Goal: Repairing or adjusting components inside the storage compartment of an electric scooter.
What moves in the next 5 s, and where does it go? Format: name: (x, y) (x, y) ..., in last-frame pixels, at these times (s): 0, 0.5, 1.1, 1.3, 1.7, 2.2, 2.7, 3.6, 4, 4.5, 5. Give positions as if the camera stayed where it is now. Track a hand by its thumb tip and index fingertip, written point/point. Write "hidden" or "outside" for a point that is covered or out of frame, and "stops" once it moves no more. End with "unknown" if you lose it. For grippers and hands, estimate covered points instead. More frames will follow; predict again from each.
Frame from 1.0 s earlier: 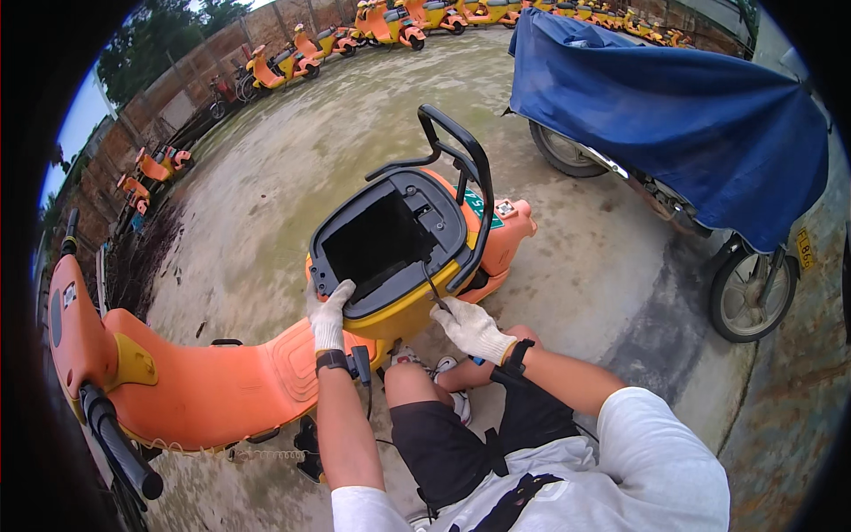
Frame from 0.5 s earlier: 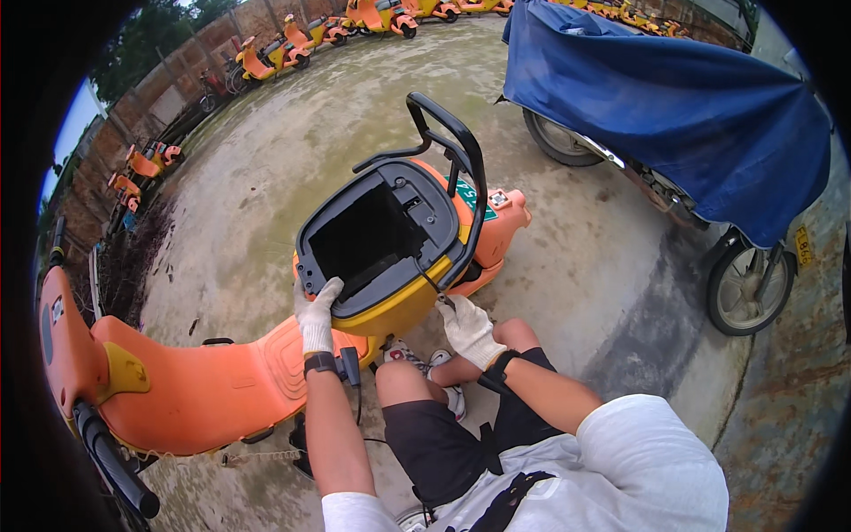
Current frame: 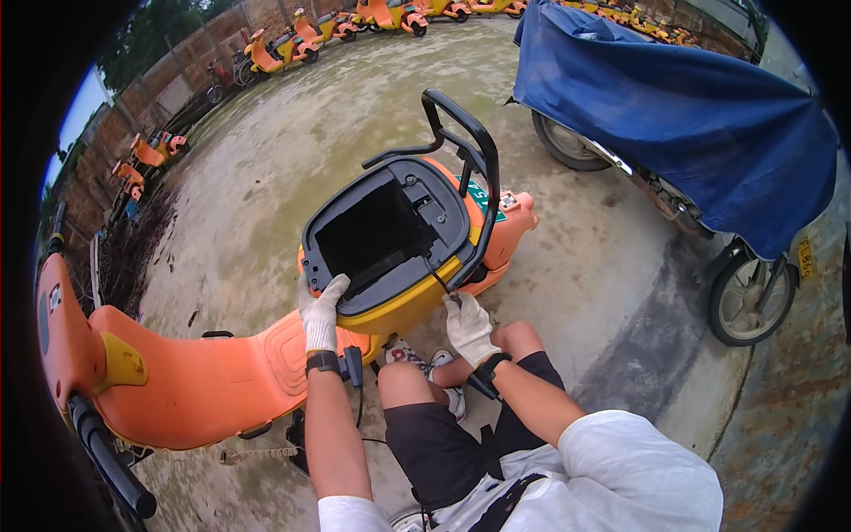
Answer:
L-shaped metal socket wrench: (455, 299) (453, 310) (486, 306) (507, 301) (432, 232) (418, 241) (422, 232) hidden hidden hidden hidden
black cable with blue connector: (444, 287) (448, 295) (448, 296) (454, 304) stops
left hand: (345, 278)/(315, 268) (344, 277)/(314, 265) (347, 276)/(316, 265) (350, 275)/(315, 268) (351, 274)/(313, 267) (320, 265)/(310, 263) (337, 295)/(323, 288) outside outside outside (422, 525)/(424, 529)
right hand: (448, 300)/(454, 296) (445, 311)/(450, 305) (476, 310)/(473, 299) (497, 300)/(500, 295) (439, 242)/(440, 233) (424, 247)/(426, 240) (426, 238)/(429, 230) (434, 194)/(445, 172) stops

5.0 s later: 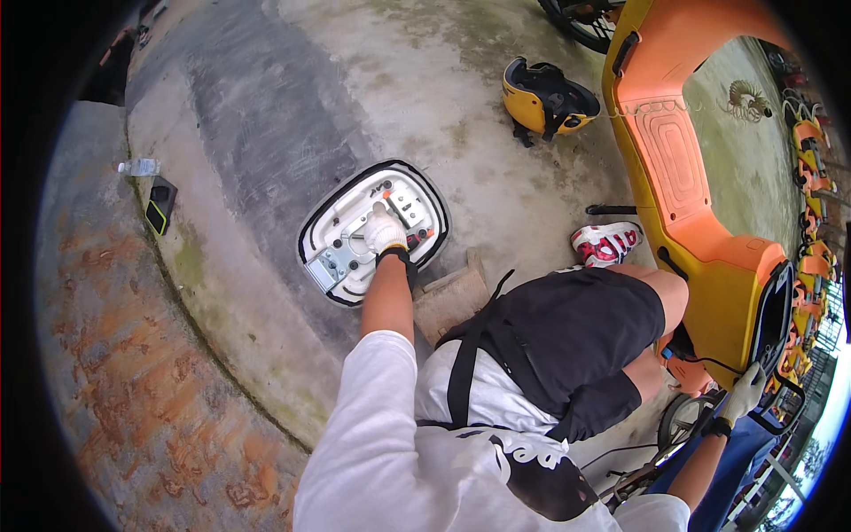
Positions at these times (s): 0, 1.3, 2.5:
L-shaped metal socket wrench: hidden (753, 360) (697, 403)
left hand: (391, 211)/(382, 211) (466, 223)/(482, 213) (706, 383)/(700, 381)
right hand: (758, 363)/(758, 367) (751, 361)/(753, 361) (695, 399)/(702, 391)

